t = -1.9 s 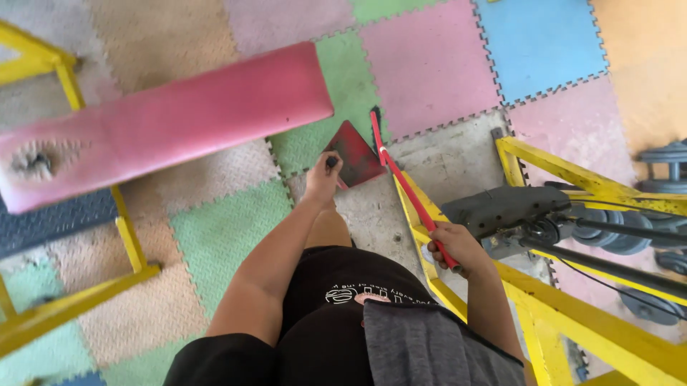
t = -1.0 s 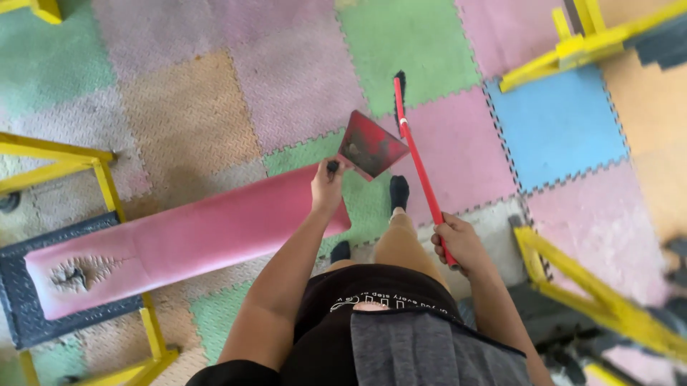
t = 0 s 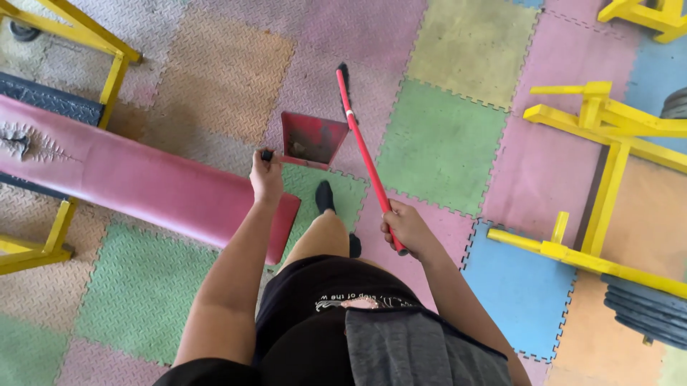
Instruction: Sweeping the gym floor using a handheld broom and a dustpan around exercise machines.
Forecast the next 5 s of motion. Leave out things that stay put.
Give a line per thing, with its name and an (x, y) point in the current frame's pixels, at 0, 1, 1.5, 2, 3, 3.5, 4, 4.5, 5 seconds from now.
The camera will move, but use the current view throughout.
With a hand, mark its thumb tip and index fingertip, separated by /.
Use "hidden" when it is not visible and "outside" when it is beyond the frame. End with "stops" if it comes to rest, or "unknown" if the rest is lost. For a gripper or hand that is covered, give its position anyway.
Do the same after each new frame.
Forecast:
red broom with black bristles: (366, 159) (286, 16) outside outside outside outside outside outside outside
red long-handled dustpan: (312, 139) (237, 43) outside outside outside outside outside outside outside
left hand: (275, 153)/(273, 153) (208, 65)/(206, 66) (185, 21)/(183, 24) outside outside outside outside outside outside
right hand: (385, 215)/(379, 213) (318, 54)/(317, 59) outside outside outside (191, 11)/(199, 9) outside outside outside

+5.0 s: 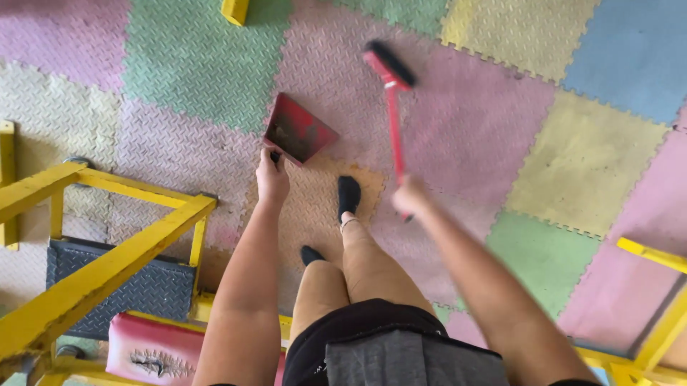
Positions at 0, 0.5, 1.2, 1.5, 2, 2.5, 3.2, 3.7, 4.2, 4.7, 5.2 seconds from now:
red broom with black bristles: (395, 127) (409, 131) (296, 169) (353, 145) (243, 134) (291, 91) (229, 85) (117, 31) outside (38, 69) outside
red long-handled dustpan: (297, 131) (299, 123) (271, 133) (241, 125) (177, 95) (171, 85) (162, 65) (125, 85) (55, 84) (34, 91) outside
left hand: (282, 156)/(275, 150) (282, 154)/(271, 145) (257, 152)/(254, 147) (197, 142)/(195, 137) (161, 122)/(159, 118) (137, 118)/(133, 115) (156, 102)/(150, 99) (109, 136)/(105, 136) (59, 130)/(53, 133) (40, 117)/(36, 116) (1, 113)/outside
right hand: (400, 193)/(398, 189) (466, 206)/(462, 183) (323, 254)/(327, 224) (369, 222)/(371, 204) (246, 204)/(256, 188) (324, 161)/(328, 145) (255, 154)/(263, 128) (206, 83)/(198, 58) (128, 8)/outside (94, 67)/(101, 62) outside

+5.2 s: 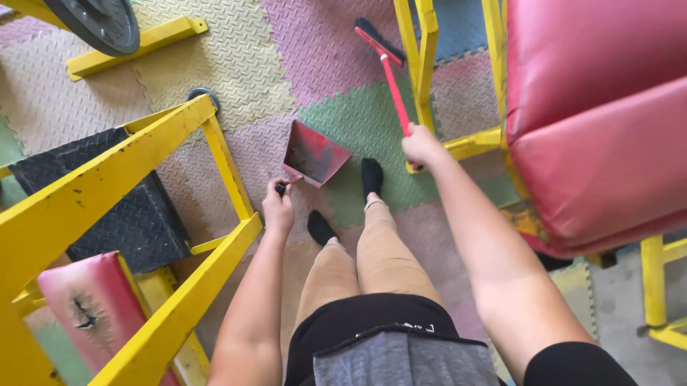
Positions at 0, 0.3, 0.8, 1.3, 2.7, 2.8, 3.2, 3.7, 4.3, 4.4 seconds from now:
red broom with black bristles: (394, 90) (356, 143) (388, 6) (354, 102) (313, 100) (316, 92) (312, 235) (382, 280) (483, 369) outside
red long-handled dustpan: (313, 153) (308, 128) (312, 113) (299, 114) (267, 192) (270, 195) (271, 219) (311, 234) (441, 309) (461, 330)
left hand: (289, 187)/(284, 182) (306, 158)/(300, 154) (295, 152)/(290, 150) (298, 151)/(292, 148) (266, 229)/(261, 228) (266, 234)/(260, 232) (271, 231)/(258, 226) (302, 263)/(297, 259) (418, 315)/(414, 307) (442, 326)/(436, 315)
right hand: (408, 142)/(406, 124) (393, 196)/(388, 174) (427, 53)/(422, 54) (412, 138)/(398, 120) (378, 125)/(363, 112) (362, 130)/(355, 122) (367, 280)/(358, 265) (420, 357)/(415, 318) outside outside

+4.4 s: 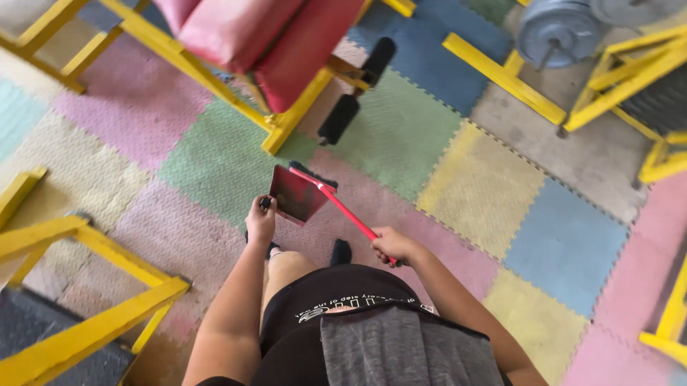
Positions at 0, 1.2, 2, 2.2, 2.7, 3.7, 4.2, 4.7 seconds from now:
red broom with black bristles: (343, 208) (461, 162) (535, 136) (558, 147) (621, 181) outside outside outside
red long-handled dustpan: (297, 195) (420, 130) (469, 115) (487, 124) (549, 147) (660, 149) (682, 148) outside
left hand: (274, 200)/(268, 198) (409, 119)/(407, 118) (453, 100)/(450, 100) (472, 106)/(469, 105) (535, 126)/(532, 124) (656, 130)/(650, 130) (679, 128)/(674, 127) (686, 156)/(683, 154)
right hand: (373, 245)/(368, 243) (454, 205)/(450, 199) (527, 171)/(530, 174) (550, 179)/(554, 183) (608, 211)/(609, 212) outside outside outside

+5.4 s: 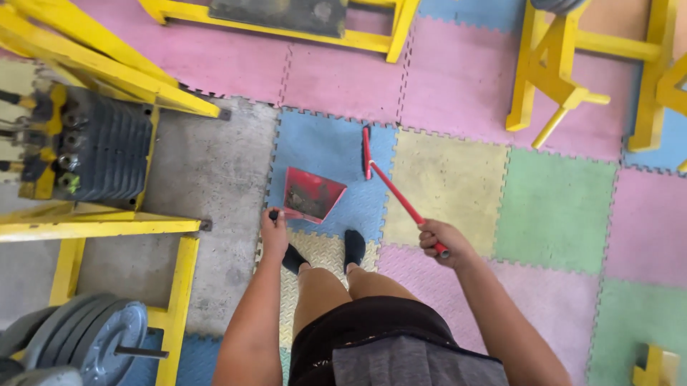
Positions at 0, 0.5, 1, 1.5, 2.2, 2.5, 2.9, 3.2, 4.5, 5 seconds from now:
red broom with black bristles: (394, 191) (423, 172) (370, 174) (326, 209) (335, 179) (299, 150) (208, 97) (181, 70) outside outside
red long-handled dustpan: (311, 194) (319, 180) (311, 183) (293, 195) (279, 173) (245, 156) (188, 121) (160, 96) outside outside
left hand: (282, 212)/(277, 210) (305, 194)/(301, 192) (294, 203)/(288, 199) (298, 205)/(293, 203) (252, 206)/(249, 205) (223, 182)/(219, 180) (171, 142)/(168, 142) (146, 121)/(143, 122) outside outside
right hand: (421, 226)/(426, 225) (421, 216)/(420, 216) (423, 227)/(418, 211) (361, 248)/(358, 231) (380, 227)/(371, 208) (347, 192)/(340, 176) (246, 130)/(244, 127) (219, 99)/(217, 97) outside outside

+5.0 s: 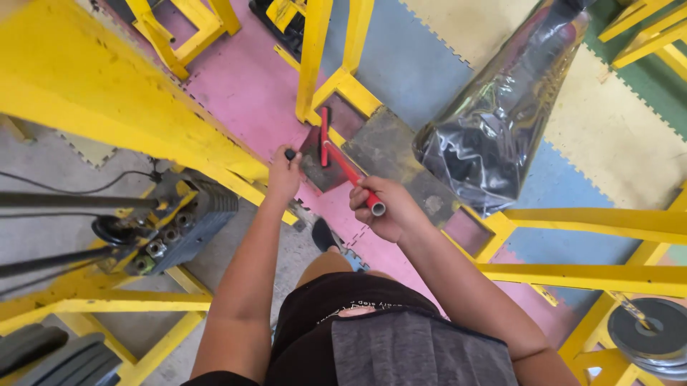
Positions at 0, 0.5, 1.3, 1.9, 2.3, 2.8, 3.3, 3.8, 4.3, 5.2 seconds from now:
red broom with black bristles: (343, 164) (380, 58) outside outside outside outside outside outside outside outside
red long-handled dustpan: (322, 161) (341, 102) (391, 35) outside outside outside outside outside outside outside
left hand: (298, 154)/(291, 147) (324, 96)/(320, 91) (370, 33)/(367, 28) outside outside outside outside outside outside outside
right hand: (361, 181)/(363, 184) (402, 58)/(398, 65) (445, 15)/(439, 22) outside outside outside outside outside outside outside

